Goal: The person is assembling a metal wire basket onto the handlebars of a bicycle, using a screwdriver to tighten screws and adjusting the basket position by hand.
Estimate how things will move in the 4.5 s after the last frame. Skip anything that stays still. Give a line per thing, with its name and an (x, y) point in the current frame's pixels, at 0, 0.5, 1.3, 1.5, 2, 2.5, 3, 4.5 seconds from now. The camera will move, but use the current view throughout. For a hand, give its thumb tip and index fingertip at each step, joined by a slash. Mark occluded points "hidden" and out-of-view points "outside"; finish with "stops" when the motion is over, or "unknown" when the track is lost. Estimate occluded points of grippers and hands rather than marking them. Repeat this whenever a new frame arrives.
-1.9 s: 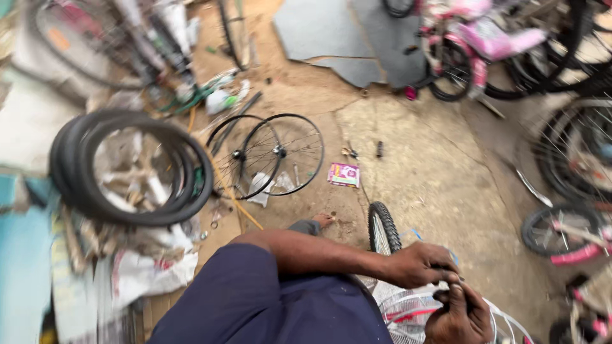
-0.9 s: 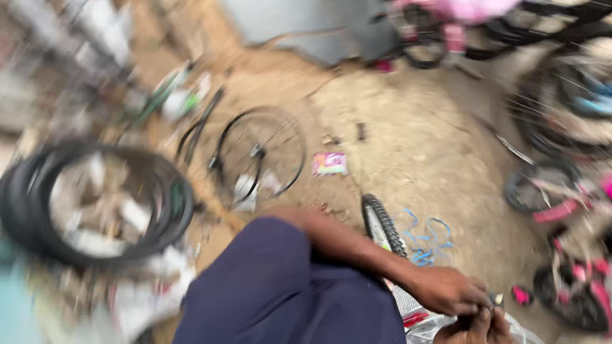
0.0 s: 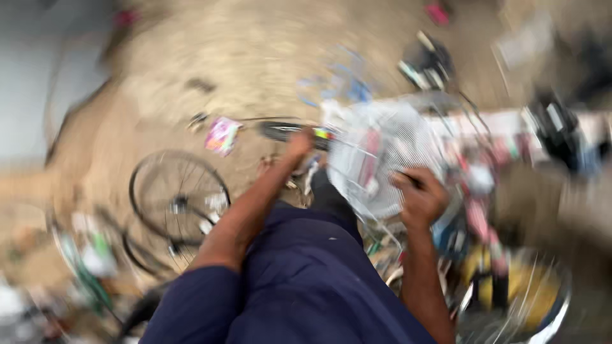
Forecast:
silver wire bicycle basket: (384, 158) (386, 140) (388, 144) (386, 143) (380, 150) (382, 149) (387, 147) (388, 146)
left hand: (317, 134)/(317, 136) (307, 112)/(325, 119) (317, 111)/(334, 123) (316, 111)/(332, 122) (315, 122)/(327, 128) (316, 119)/(328, 128) (319, 117)/(333, 126) (321, 117)/(337, 127)
right hand: (398, 179)/(405, 176) (365, 193)/(369, 190) (346, 156)/(346, 154) (344, 152)/(342, 150) (336, 145)/(336, 146) (337, 141)/(337, 142) (339, 141)/(342, 142) (338, 144)/(344, 140)

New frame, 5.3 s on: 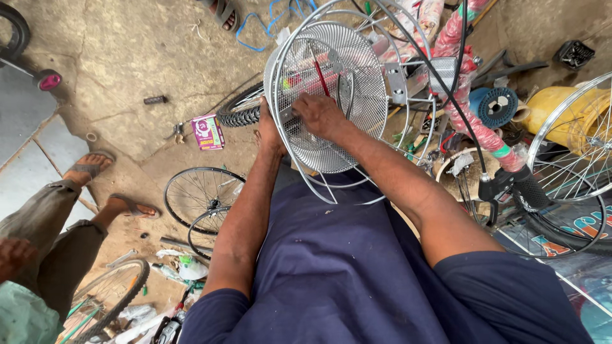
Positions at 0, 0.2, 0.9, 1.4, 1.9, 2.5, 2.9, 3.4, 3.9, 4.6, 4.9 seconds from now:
silver wire bicycle basket: (335, 98) (336, 100) (337, 100) (337, 98) (337, 98) (342, 92) (342, 84) (361, 77) (352, 87) stops
left hand: (264, 100)/(285, 95) (263, 98)/(285, 95) (263, 99)/(286, 96) (263, 98)/(286, 94) (262, 100)/(286, 96) (266, 98)/(285, 108) (270, 97)/(288, 107) (281, 96)/(297, 99) (273, 100)/(293, 102) stops
right hand: (295, 113)/(297, 107) (293, 113)/(300, 106) (292, 112)/(301, 106) (295, 111)/(302, 106) (294, 111)/(301, 106) (288, 113)/(294, 108) (291, 111)/(294, 104) (304, 106)/(299, 93) (297, 113)/(293, 100) (291, 111)/(285, 98) (295, 113)/(289, 97)

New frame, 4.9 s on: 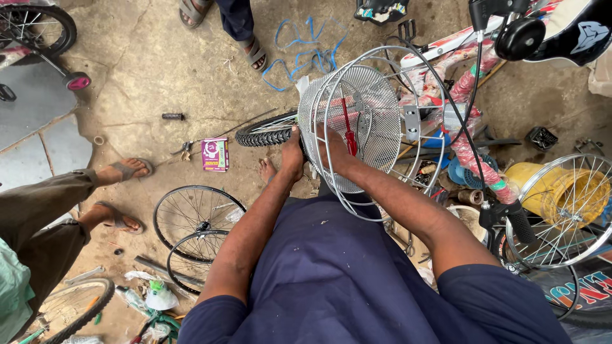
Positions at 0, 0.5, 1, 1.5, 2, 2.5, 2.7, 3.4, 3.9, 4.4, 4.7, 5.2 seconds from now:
right hand: (314, 141)/(310, 127) (318, 139)/(315, 137) (324, 135)/(323, 122) (317, 139)/(315, 124) (317, 142)/(315, 127) (319, 144)/(319, 132) (314, 143)/(315, 131) (314, 143)/(315, 135) (314, 145)/(315, 141) (315, 143)/(312, 135) (316, 145)/(315, 135) (315, 138)/(311, 130)

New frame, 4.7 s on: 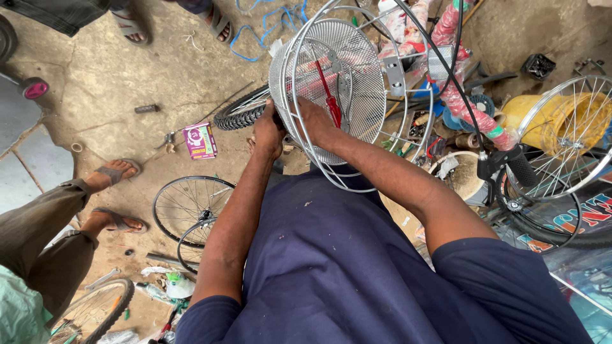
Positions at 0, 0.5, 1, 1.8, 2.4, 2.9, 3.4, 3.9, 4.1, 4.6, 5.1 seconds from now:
silver wire bicycle basket: (338, 93) (337, 89) (336, 93) (336, 98) (335, 93) (337, 96) (351, 93) stops
small metal screw: hidden hidden hidden hidden hidden hidden hidden hidden hidden (346, 60) (379, 135)
left hand: (268, 103)/(288, 103) (269, 99)/(286, 100) (267, 99)/(283, 100) (266, 105)/(283, 105) (263, 107)/(279, 111) (264, 109)/(283, 114) (260, 112)/(278, 121) (234, 142)/(249, 144) (242, 149)/(250, 149) (307, 153)/(301, 139) (363, 139)/(359, 139)
right hand: (291, 117)/(289, 106) (288, 111)/(282, 102) (293, 114)/(285, 103) (287, 119)/(284, 108) (285, 119)/(286, 109) (296, 109)/(301, 103) (343, 88)/(341, 82) (337, 67)/(341, 64) (335, 65)/(342, 59) (350, 68)/(348, 73) (388, 142)/(381, 135)

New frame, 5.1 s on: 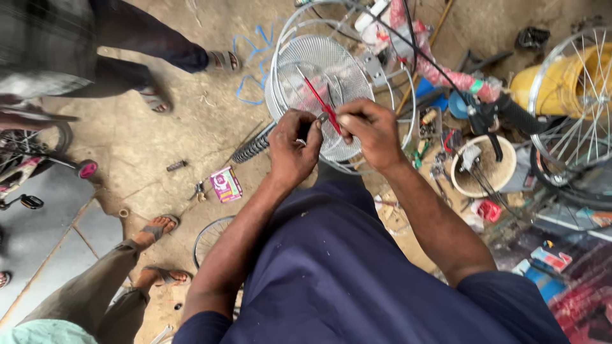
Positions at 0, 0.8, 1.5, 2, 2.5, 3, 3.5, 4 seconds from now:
silver wire bicycle basket: (330, 96) (330, 96) (319, 133) (326, 135) (346, 117) (352, 90) (341, 104) (332, 114)
small metal screw: (334, 118) (318, 115) (315, 126) (290, 147) hidden hidden hidden hidden
left hand: (318, 124)/(314, 124) (276, 123)/(276, 121) (274, 151)/(279, 148) (277, 156)/(274, 155) (276, 147)/(286, 143) (281, 136)/(288, 134) (275, 142)/(287, 142) (270, 147)/(281, 143)
right hand: (343, 122)/(336, 118) (326, 118)/(327, 115) (318, 128)/(320, 127) (290, 148)/(290, 146) (288, 146)/(287, 141) (297, 145)/(295, 140) (293, 146)/(291, 142) (289, 144)/(285, 138)

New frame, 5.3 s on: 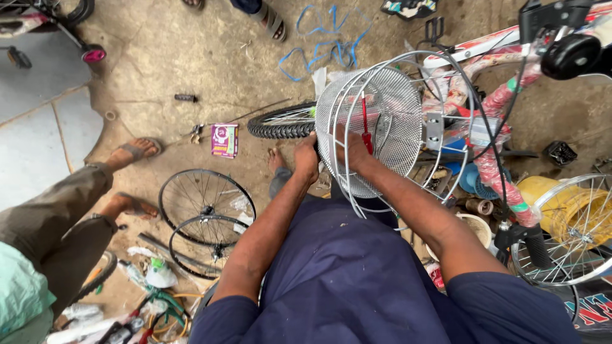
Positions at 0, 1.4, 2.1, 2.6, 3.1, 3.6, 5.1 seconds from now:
silver wire bicycle basket: (380, 132) (375, 136) (375, 137) (372, 140) (361, 153) stops
red-handled screwdriver: (365, 129) (365, 129) (365, 129) (365, 129) (365, 129) (401, 161) (359, 173)
left hand: (313, 134)/(324, 136) (312, 138)/(322, 139) (310, 138)/(322, 139) (309, 127)/(323, 135) (311, 128)/(320, 132) (306, 131)/(319, 131) (300, 126)/(312, 125)
right hand: (331, 142)/(328, 134) (326, 144)/(331, 139) (324, 142)/(334, 143) (338, 139)/(346, 138) (364, 149)/(367, 147) (395, 158)/(393, 157) (369, 191)/(365, 182)

